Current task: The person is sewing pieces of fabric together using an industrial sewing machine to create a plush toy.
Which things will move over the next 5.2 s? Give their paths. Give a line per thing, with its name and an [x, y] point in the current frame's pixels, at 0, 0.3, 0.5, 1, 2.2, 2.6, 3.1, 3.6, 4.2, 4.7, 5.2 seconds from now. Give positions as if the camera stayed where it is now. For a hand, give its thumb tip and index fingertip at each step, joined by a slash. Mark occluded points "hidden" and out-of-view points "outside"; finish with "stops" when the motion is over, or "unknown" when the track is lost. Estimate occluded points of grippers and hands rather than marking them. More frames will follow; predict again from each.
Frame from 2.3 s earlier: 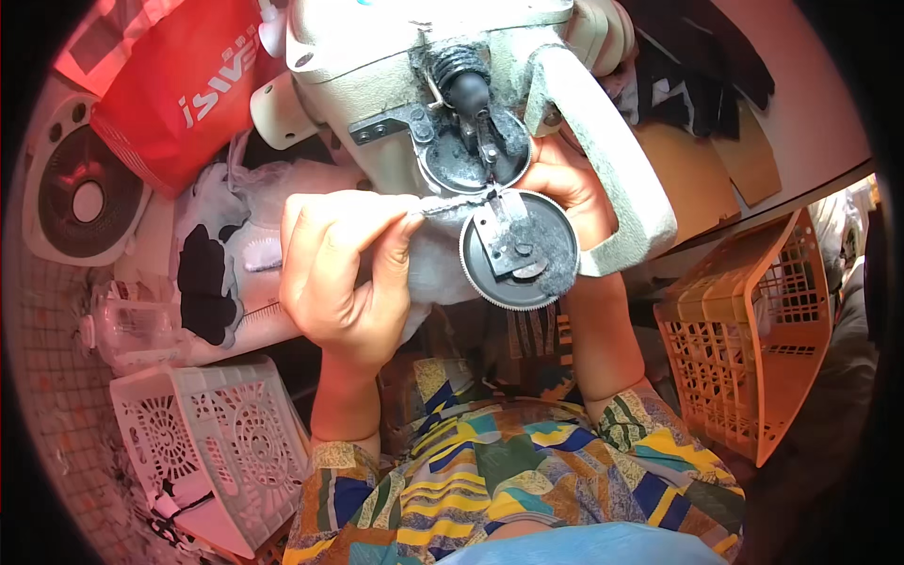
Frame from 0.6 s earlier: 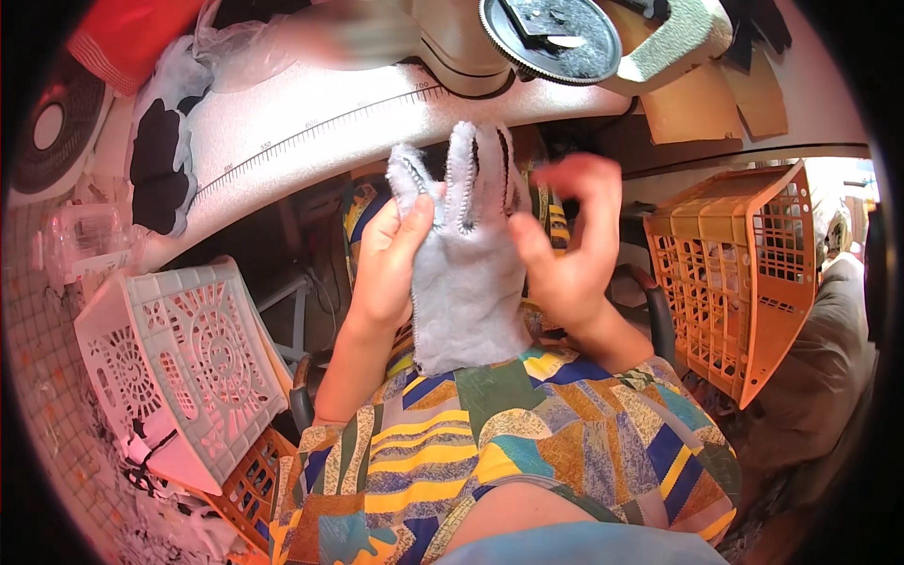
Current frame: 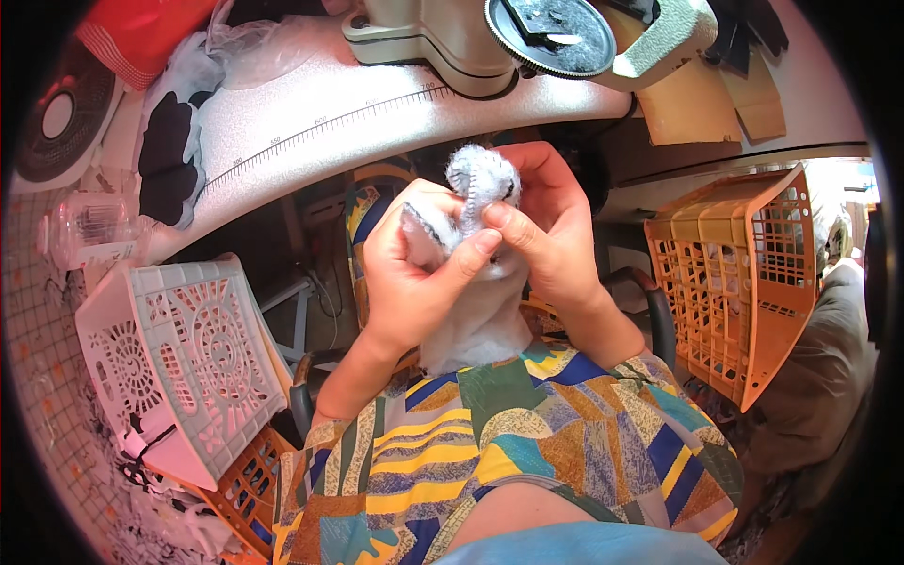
grey fleece glove with black inside: [477, 275] [479, 274] [485, 277] [538, 172] [553, 170] [556, 174] [557, 184] [593, 166] [597, 160] [597, 164] [546, 251]
left hand: [492, 242]/[465, 218] [478, 216]/[455, 189] [455, 179]/[445, 164] [443, 50]/[436, 38] [482, 43]/[485, 27] [481, 45]/[484, 28] [444, 62]/[433, 52] [452, 48]/[445, 33] [449, 35]/[470, 32] [456, 32]/[474, 30] [451, 131]/[425, 96]
right hand: [488, 210]/[498, 160] [476, 198]/[490, 179] [470, 192]/[488, 164] [521, 55]/[521, 33] [537, 49]/[528, 31] [534, 40]/[537, 35] [514, 90]/[516, 55] [531, 40]/[525, 25] [531, 44]/outside [527, 51]/[530, 4] [506, 158]/[504, 156]

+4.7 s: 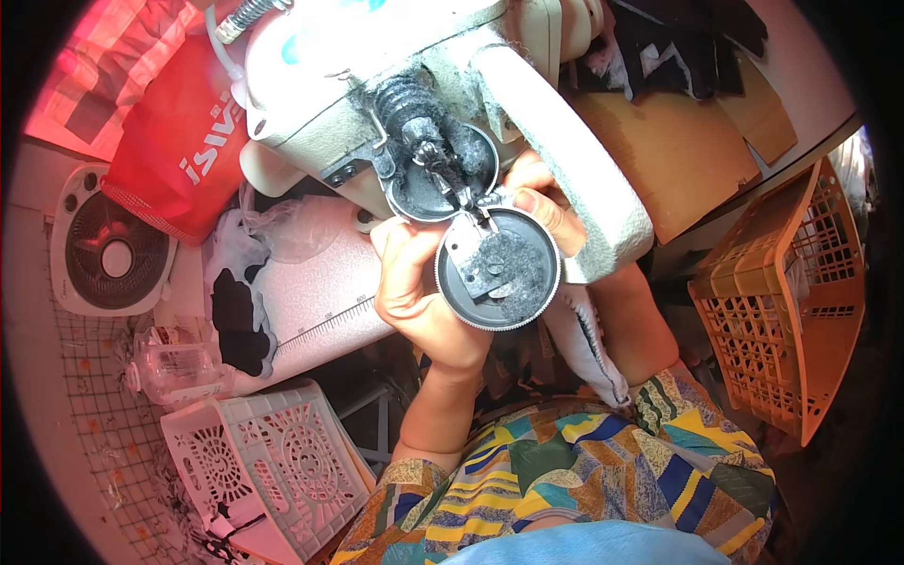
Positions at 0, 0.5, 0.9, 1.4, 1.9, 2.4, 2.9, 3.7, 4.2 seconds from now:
grey fleece glove with black inside: [579, 332] [562, 386] [471, 364] [504, 405] [499, 445] [502, 488] [522, 484] [534, 408] [480, 345]
left hand: [436, 237]/[451, 225] [462, 308]/[434, 277] [444, 346]/[455, 341] [471, 366]/[462, 349] [467, 421]/[456, 402] [417, 447]/[442, 453] [475, 457]/[475, 436] [521, 385]/[510, 378] [484, 304]/[467, 288]
right hand: [502, 236]/[495, 176] [521, 303]/[521, 299] [485, 378]/[495, 342] [517, 351]/[506, 327] [525, 431]/[539, 343] [505, 479]/[498, 448] [533, 461]/[524, 441] [527, 374]/[523, 345] [517, 292]/[515, 243]

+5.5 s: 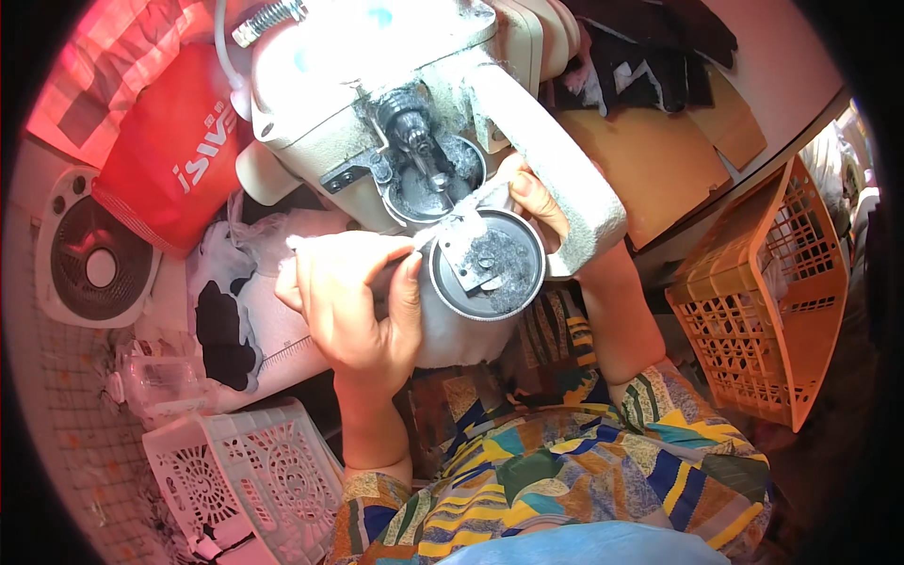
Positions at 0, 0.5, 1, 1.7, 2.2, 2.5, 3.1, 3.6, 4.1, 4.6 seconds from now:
grey fleece glove with black inside: [455, 332] [465, 335] [443, 336] [435, 323] [458, 326] [478, 338] [496, 369] [510, 427] [539, 446] [535, 437]
left hand: [418, 254]/[404, 246] [413, 256]/[411, 242] [416, 273]/[401, 262] [408, 250]/[387, 245] [425, 243]/[412, 234] [447, 274]/[436, 265] [476, 355]/[469, 350] [485, 356]/[487, 352] [449, 375]/[456, 397] [475, 398]/[481, 405]
right hand: [517, 203]/[499, 168] [500, 209]/[483, 188] [488, 252]/[480, 231] [487, 211]/[477, 200] [509, 184]/[498, 165] [500, 244]/[490, 226] [515, 328]/[503, 310] [498, 406]/[502, 384] [542, 431]/[538, 411] [539, 406]/[523, 392]

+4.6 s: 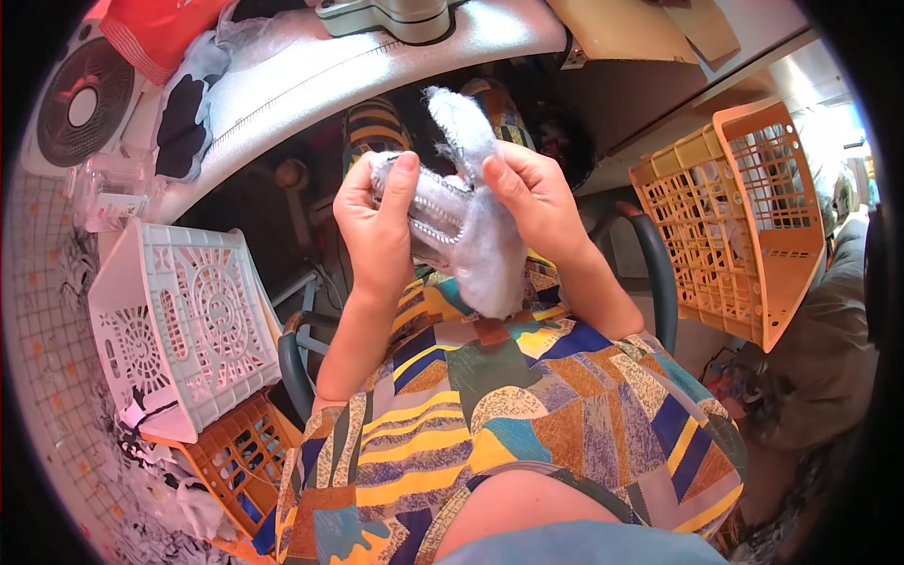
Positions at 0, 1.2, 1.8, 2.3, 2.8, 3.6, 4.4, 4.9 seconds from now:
grey fleece glove with black inside: [469, 226] [456, 187] [464, 172] [414, 175] [471, 172] [425, 93] [420, 131] [423, 149]
left hand: [405, 156]/[411, 175] [432, 156]/[416, 151] [391, 151]/[419, 143] [358, 137]/[377, 123] [483, 184]/[448, 154] [376, 112]/[352, 101] [403, 169]/[391, 118] [343, 123]/[384, 107]
right hand: [475, 174]/[460, 171] [469, 166]/[470, 132] [471, 140]/[483, 102] [460, 250]/[449, 167] [497, 165]/[492, 145] [481, 84]/[492, 61] [474, 111]/[477, 69] [494, 114]/[436, 63]

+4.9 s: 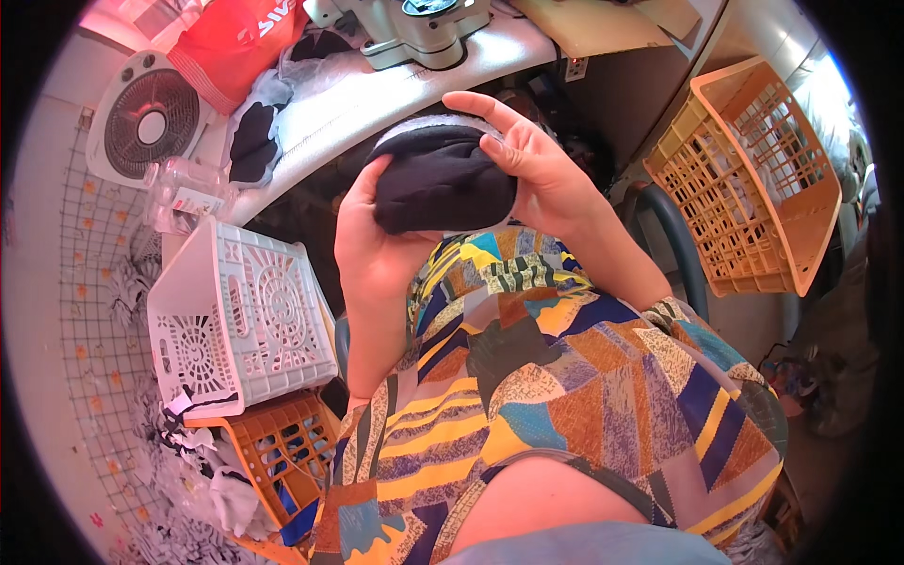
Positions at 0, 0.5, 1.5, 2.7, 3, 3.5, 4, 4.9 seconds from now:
grey fleece glove with black inside: [442, 177] [427, 161] [441, 127] [472, 176] [432, 180] [472, 172] [425, 206] [439, 199]
left hand: [378, 158]/[411, 144] [392, 187]/[380, 135] [461, 153]/[429, 127] [480, 236]/[471, 216] [415, 193]/[409, 184] [462, 227]/[449, 195] [396, 183]/[385, 170] [432, 214]/[409, 194]
right hand: [489, 139]/[446, 103] [482, 173]/[463, 120] [452, 148]/[463, 136] [446, 149]/[460, 135] [437, 182]/[415, 152] [455, 151]/[468, 144] [420, 218]/[381, 165] [437, 197]/[413, 167]

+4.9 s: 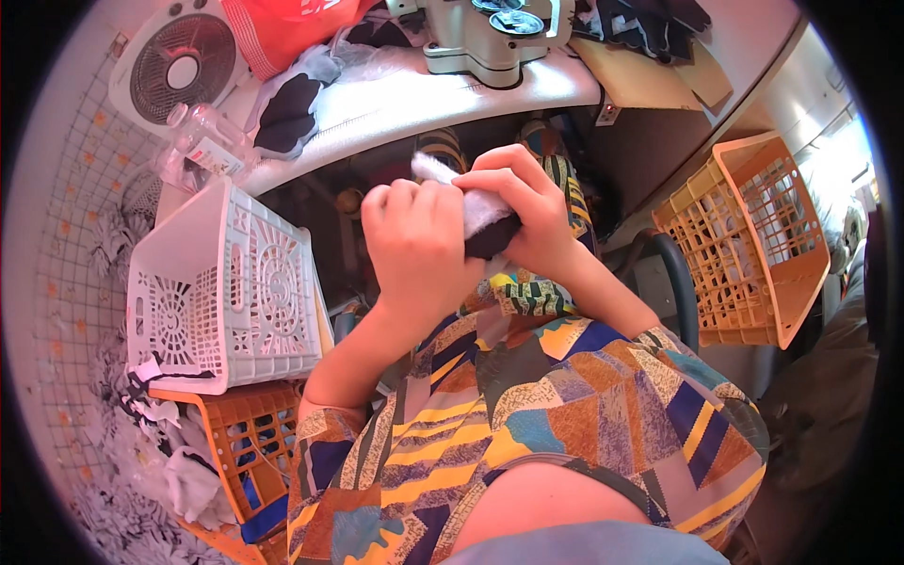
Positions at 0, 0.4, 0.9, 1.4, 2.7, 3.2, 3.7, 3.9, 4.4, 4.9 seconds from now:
grey fleece glove with black inside: [480, 215] [499, 208] [469, 216] [480, 200] [508, 179] [509, 161] [462, 150] [451, 161] [512, 179] [456, 203]
left hand: [466, 228]/[452, 203] [486, 243]/[484, 219] [438, 193]/[427, 167] [453, 201]/[452, 182] [496, 222]/[496, 206] [515, 228]/[499, 196] [399, 142]/[387, 123] [387, 145]/[390, 126] [436, 165]/[469, 184] [430, 161]/[433, 149]
right hand: [477, 213]/[468, 177] [483, 179]/[502, 171] [487, 219]/[441, 152] [476, 209]/[464, 172] [479, 167]/[481, 118] [514, 151]/[527, 135] [550, 143]/[549, 112] [502, 168]/[496, 147] [508, 136]/[490, 123] [488, 321]/[477, 305]

